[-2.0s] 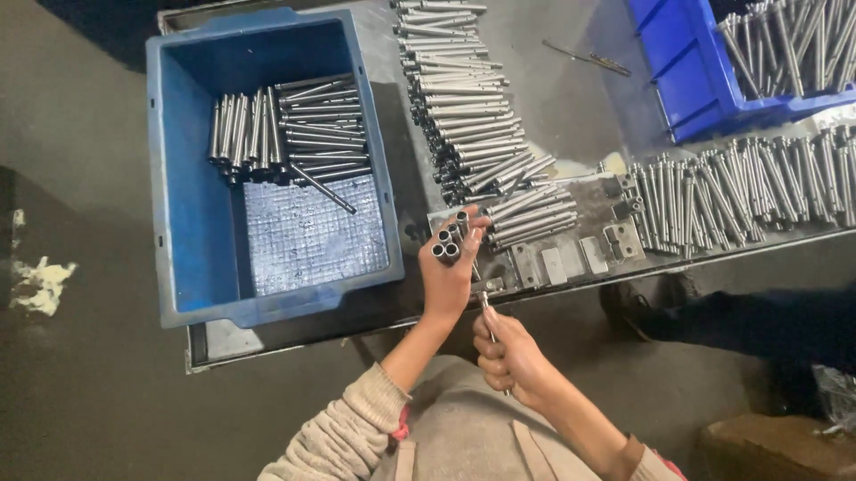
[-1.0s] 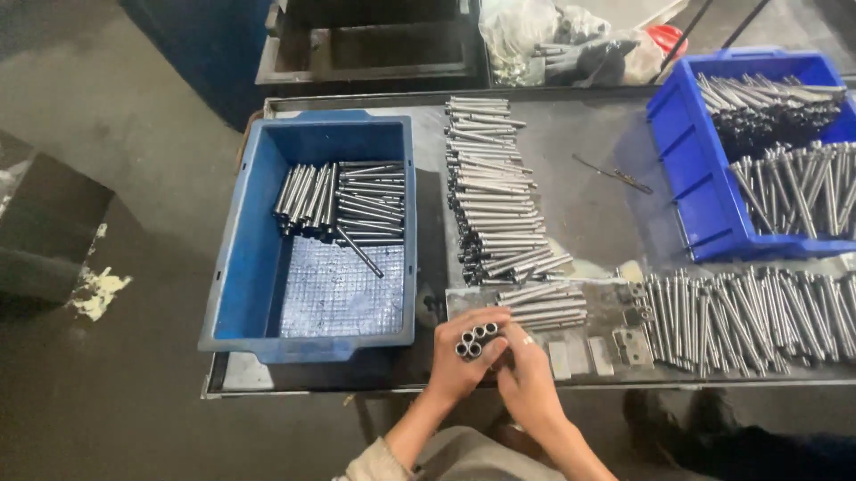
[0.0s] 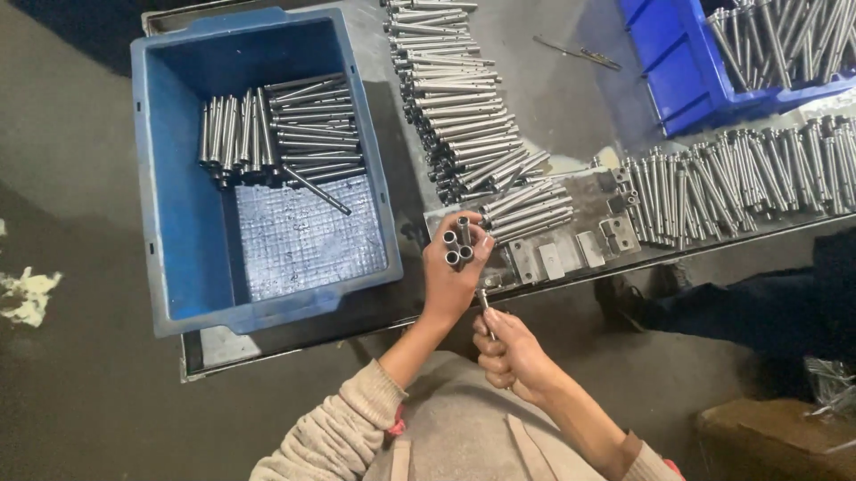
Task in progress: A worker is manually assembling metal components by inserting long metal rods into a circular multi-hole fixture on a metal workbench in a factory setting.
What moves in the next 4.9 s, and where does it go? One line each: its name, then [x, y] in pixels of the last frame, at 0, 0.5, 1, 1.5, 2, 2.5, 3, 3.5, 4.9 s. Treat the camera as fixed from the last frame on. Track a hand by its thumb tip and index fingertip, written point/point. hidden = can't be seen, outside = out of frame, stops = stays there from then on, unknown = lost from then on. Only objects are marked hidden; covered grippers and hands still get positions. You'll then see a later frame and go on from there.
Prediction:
steel tube: [492, 334] [572, 263] [709, 194] hidden hidden hidden hidden hidden hidden
steel tube: hidden hidden hidden [489, 255] [490, 335] [505, 325] stops
left hand: [490, 236]/[482, 224] [485, 230]/[491, 219] [453, 238]/[480, 235] [481, 243]/[497, 215] [462, 237]/[480, 224] [467, 228]/[479, 212] stops
right hand: [485, 307]/[486, 333] [549, 272]/[545, 266] [679, 195]/[678, 187] [481, 260]/[476, 254] [481, 300]/[479, 330] [506, 307]/[488, 325] [506, 297]/[493, 317] [501, 299]/[487, 315] [504, 320]/[488, 327]

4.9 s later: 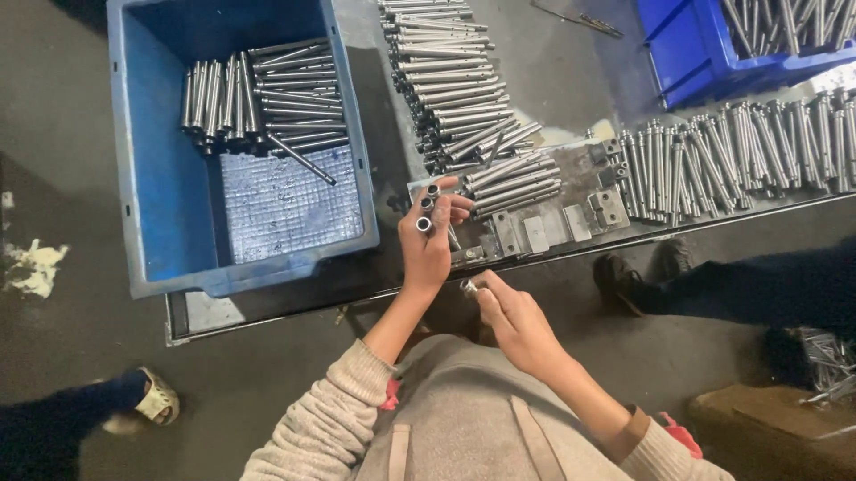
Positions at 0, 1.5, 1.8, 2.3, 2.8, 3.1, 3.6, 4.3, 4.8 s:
small bunch of steel tubes: [429, 208] [443, 222] [422, 225] [430, 219] [450, 212] [443, 211] [453, 213] hidden hidden
steel tube: hidden hidden [505, 232] [464, 305] [553, 239] [584, 264] hidden hidden hidden
left hand: [443, 196]/[456, 181] [455, 215]/[468, 186] [436, 205]/[461, 192] [421, 218]/[463, 189] [443, 212]/[476, 185] [430, 216]/[458, 183] [440, 221]/[465, 178] [419, 210]/[464, 197] [412, 209]/[462, 202]
right hand: [484, 291]/[469, 299] [592, 167]/[587, 163] [506, 231]/[500, 251] [458, 280]/[463, 316] [530, 249]/[528, 248] [554, 270]/[553, 266] [727, 124]/[766, 105] [460, 281]/[458, 312] [449, 300]/[465, 329]

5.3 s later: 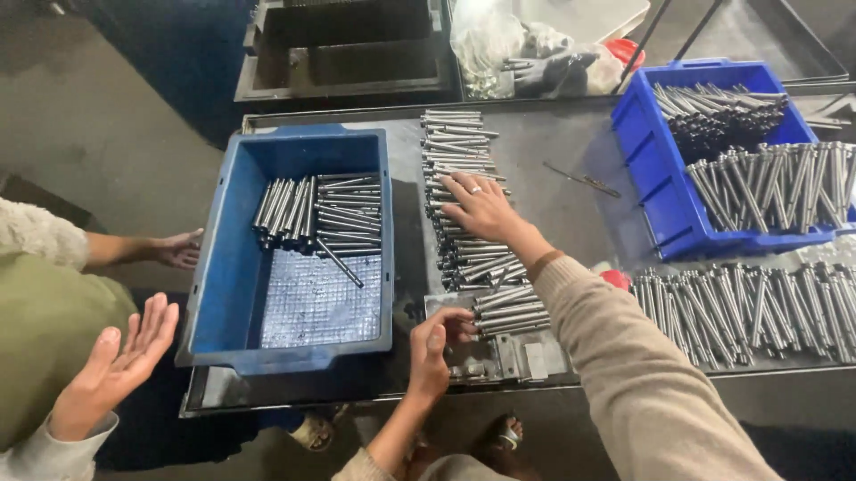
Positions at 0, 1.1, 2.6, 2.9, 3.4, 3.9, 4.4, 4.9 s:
steel tube: hidden [479, 407] [477, 415] [556, 381] [584, 393] hidden hidden hidden
left hand: [439, 321]/[474, 317] [423, 327]/[465, 307] [437, 316]/[471, 316] [447, 317]/[475, 318] [444, 317]/[470, 320] [452, 335]/[472, 340] [241, 319]/[271, 312] [256, 300]/[269, 298]
right hand: [442, 206]/[442, 181] [477, 387]/[461, 412] [474, 396]/[465, 426] [537, 384]/[531, 368] [544, 401]/[544, 389] [627, 251]/[667, 217] [308, 198]/[260, 196] [317, 231]/[259, 218]

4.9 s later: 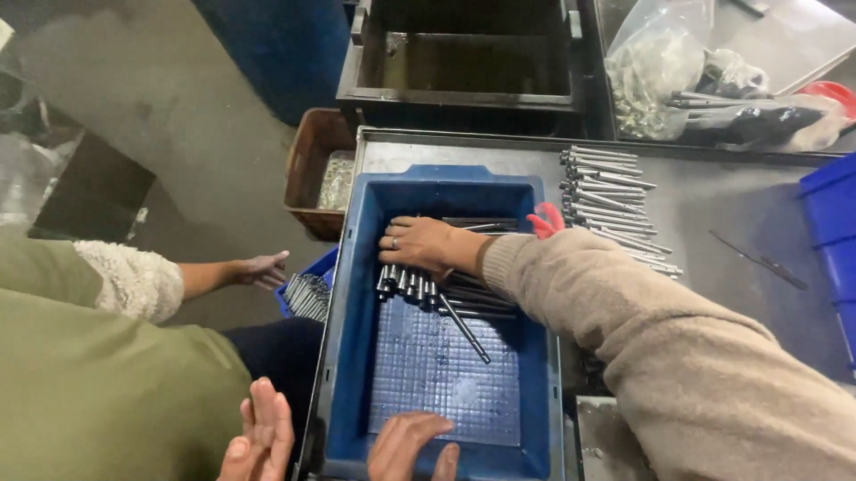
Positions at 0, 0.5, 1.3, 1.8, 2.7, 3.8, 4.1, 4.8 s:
large bunch of steel tubes: [412, 265] [407, 265] [581, 288] [661, 443] [642, 438] [642, 475] [648, 479] [638, 465]
dull blue plastic crate: [441, 327] [441, 327] [441, 327] [441, 327] [441, 327] [441, 327] [441, 327] [438, 309]
steel tube: hidden hidden hidden hidden hidden hidden outside [498, 439]
left hand: [448, 442]/[451, 428] [462, 443]/[461, 434] [539, 468]/[475, 380] outside/[688, 434] [687, 474]/[675, 463] outside/[664, 470] outside/[675, 470] outside/[656, 451]
right hand: [438, 280]/[379, 259] [414, 265]/[394, 264] [535, 350]/[542, 274] [612, 462]/[633, 405] outside [690, 466]/[692, 466] outside/[681, 466] [493, 448]/[471, 430]

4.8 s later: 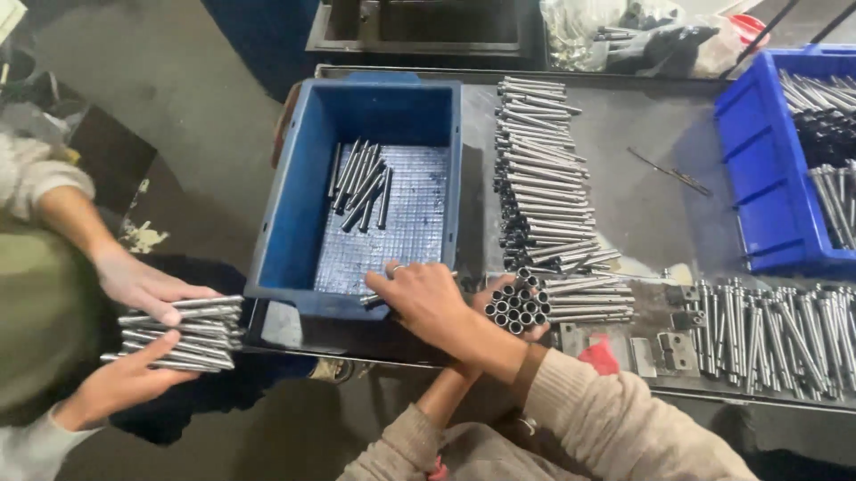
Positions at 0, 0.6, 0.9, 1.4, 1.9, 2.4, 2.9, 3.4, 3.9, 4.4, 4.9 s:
large bunch of steel tubes: [516, 303] [514, 300] [521, 303] [521, 303] [536, 307] [530, 306] [500, 304] [508, 301] [511, 302] [536, 309] [529, 310]
dull blue plastic crate: [364, 194] [357, 135] stops
steel tube: [404, 290] [605, 370] [526, 402] [504, 418] [621, 365] hidden hidden hidden hidden hidden hidden
steel tube: hidden hidden hidden hidden hidden hidden [613, 343] [521, 412] [519, 410] [627, 186] hidden
left hand: [544, 322]/[529, 288] [545, 320]/[528, 285] [549, 328]/[535, 295] [547, 329]/[533, 300] [566, 327]/[542, 299] [561, 331]/[544, 304] [538, 319]/[522, 296] [537, 322]/[523, 304] [543, 329]/[527, 306] [565, 327]/[543, 296] [563, 322]/[536, 303]
right hand: [401, 301]/[378, 278] [589, 370]/[563, 377] [523, 384]/[517, 412] [501, 401]/[498, 423] [590, 368]/[595, 367] [776, 321]/[840, 303] [580, 332]/[560, 332] [519, 367]/[510, 394] [518, 367]/[509, 391] [613, 188]/[603, 187] [648, 217]/[630, 209]

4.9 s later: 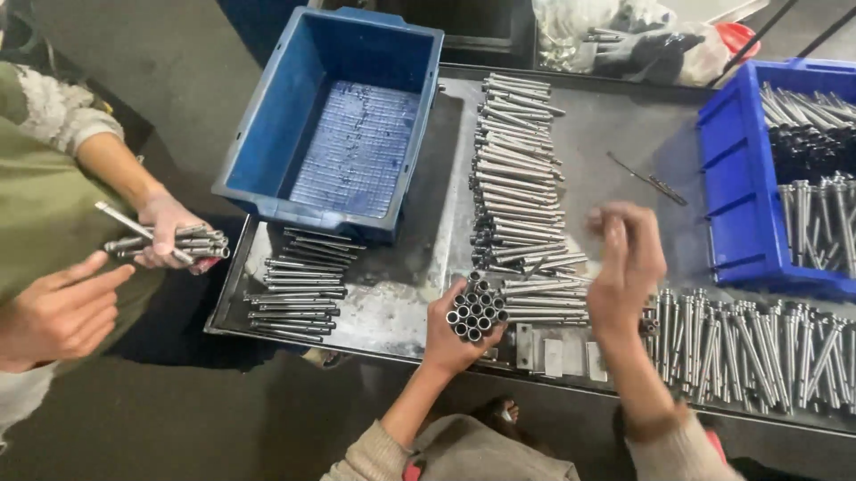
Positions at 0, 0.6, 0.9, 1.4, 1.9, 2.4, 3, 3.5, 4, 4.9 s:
large bunch of steel tubes: [476, 310] [459, 303] [461, 300] [462, 300] [461, 305] [459, 305] [451, 299] [459, 314] [424, 295] [458, 298]
steel tube: hidden [468, 409] [464, 401] [465, 405] [484, 410] [576, 365] [677, 342] hidden hidden hidden
steel tube: hidden hidden hidden hidden hidden hidden hidden [496, 332] [533, 376] [476, 394]
left hand: [507, 324]/[484, 303] [488, 317]/[473, 298] [489, 317]/[473, 300] [496, 321]/[475, 304] [485, 321]/[463, 289] [495, 318]/[478, 308] [486, 315]/[473, 302] [497, 329]/[484, 308] [431, 307]/[450, 305] [484, 321]/[473, 301]
right hand: [596, 225]/[581, 216] [475, 378]/[458, 401] [469, 376]/[454, 403] [471, 371]/[452, 389] [489, 371]/[478, 402] [556, 367]/[552, 356] [650, 352]/[655, 347] [499, 340]/[496, 309] [551, 364]/[534, 365] [484, 369]/[472, 397]

